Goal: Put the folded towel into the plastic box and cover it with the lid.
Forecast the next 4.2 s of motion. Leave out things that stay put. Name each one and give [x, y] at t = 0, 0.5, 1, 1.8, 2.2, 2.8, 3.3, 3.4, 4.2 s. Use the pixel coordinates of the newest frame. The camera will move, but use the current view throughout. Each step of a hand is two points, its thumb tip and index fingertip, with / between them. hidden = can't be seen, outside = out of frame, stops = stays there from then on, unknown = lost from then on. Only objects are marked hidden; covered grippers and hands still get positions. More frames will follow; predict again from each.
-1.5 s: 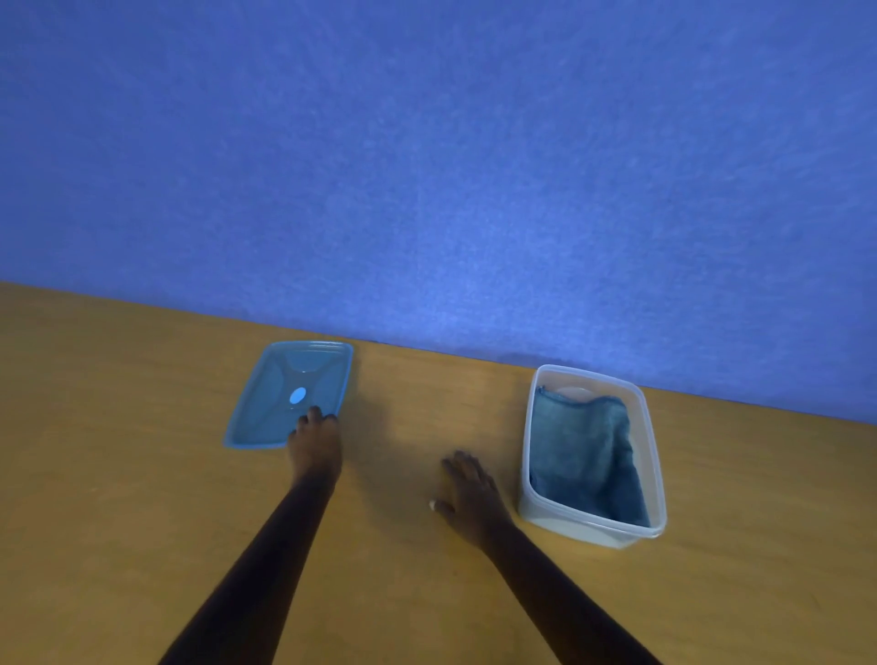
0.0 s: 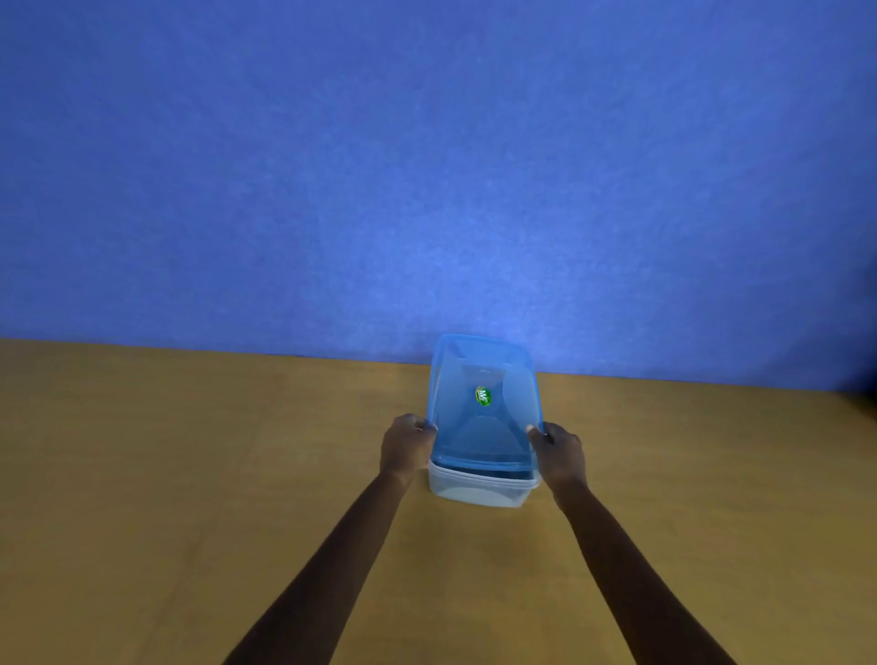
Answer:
blue plastic lid: [484, 400] [486, 411] [485, 417] [491, 444] [490, 444] [485, 442] [488, 440] stops
clear plastic box: [482, 439] [482, 439] [481, 437] [487, 465] stops
left hand: [429, 428]/[436, 437] [429, 433]/[433, 448] [430, 442]/[432, 448] [431, 483]/[424, 491] [441, 388]/[434, 398] [446, 376]/[440, 388] [442, 381]/[442, 395] [442, 382]/[438, 408] [430, 415]/[429, 427]
right hand: [528, 428]/[523, 439] [535, 440]/[536, 437] [535, 442]/[533, 452] [539, 487]/[540, 505] [532, 403]/[541, 416] [526, 379]/[531, 405] [530, 381]/[537, 408] [532, 385]/[540, 408] [551, 429]/[543, 447]

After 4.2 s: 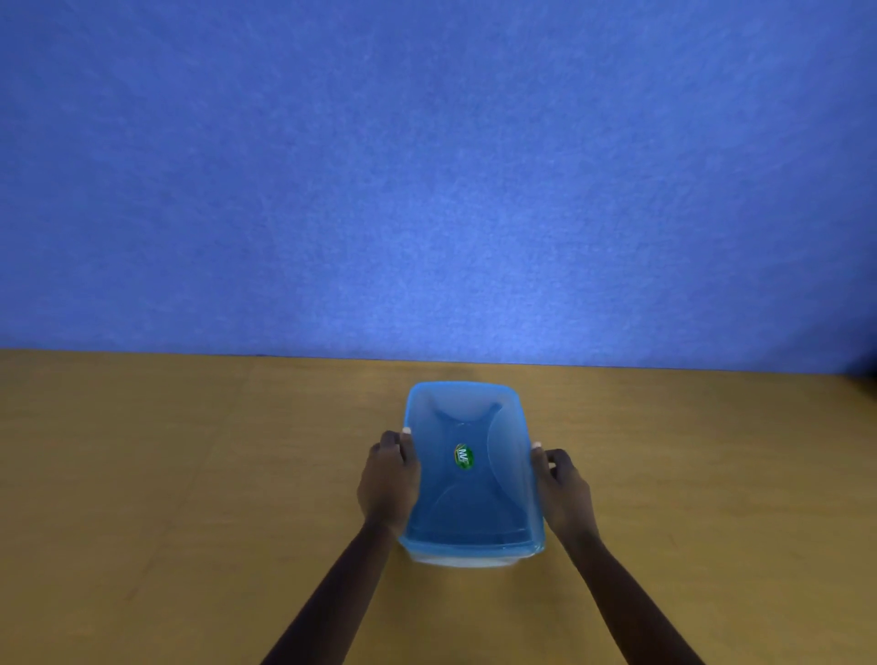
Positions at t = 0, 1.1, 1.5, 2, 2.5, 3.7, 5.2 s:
blue plastic lid: [467, 463] [468, 465] [468, 464] [467, 463] [469, 460] [352, 421] [250, 379]
clear plastic box: [467, 481] [468, 486] [468, 484] [467, 485] [467, 482] [350, 446] [248, 399]
left hand: [400, 427]/[401, 439] [400, 455]/[399, 486] [400, 455]/[400, 493] [397, 435]/[396, 455] [404, 424]/[402, 451] [301, 427]/[321, 405] [205, 370]/[220, 372]
right hand: [537, 441]/[529, 459] [532, 482]/[527, 506] [531, 483]/[524, 501] [537, 460]/[529, 489] [528, 435]/[517, 461] [388, 430]/[390, 413] [282, 387]/[284, 374]

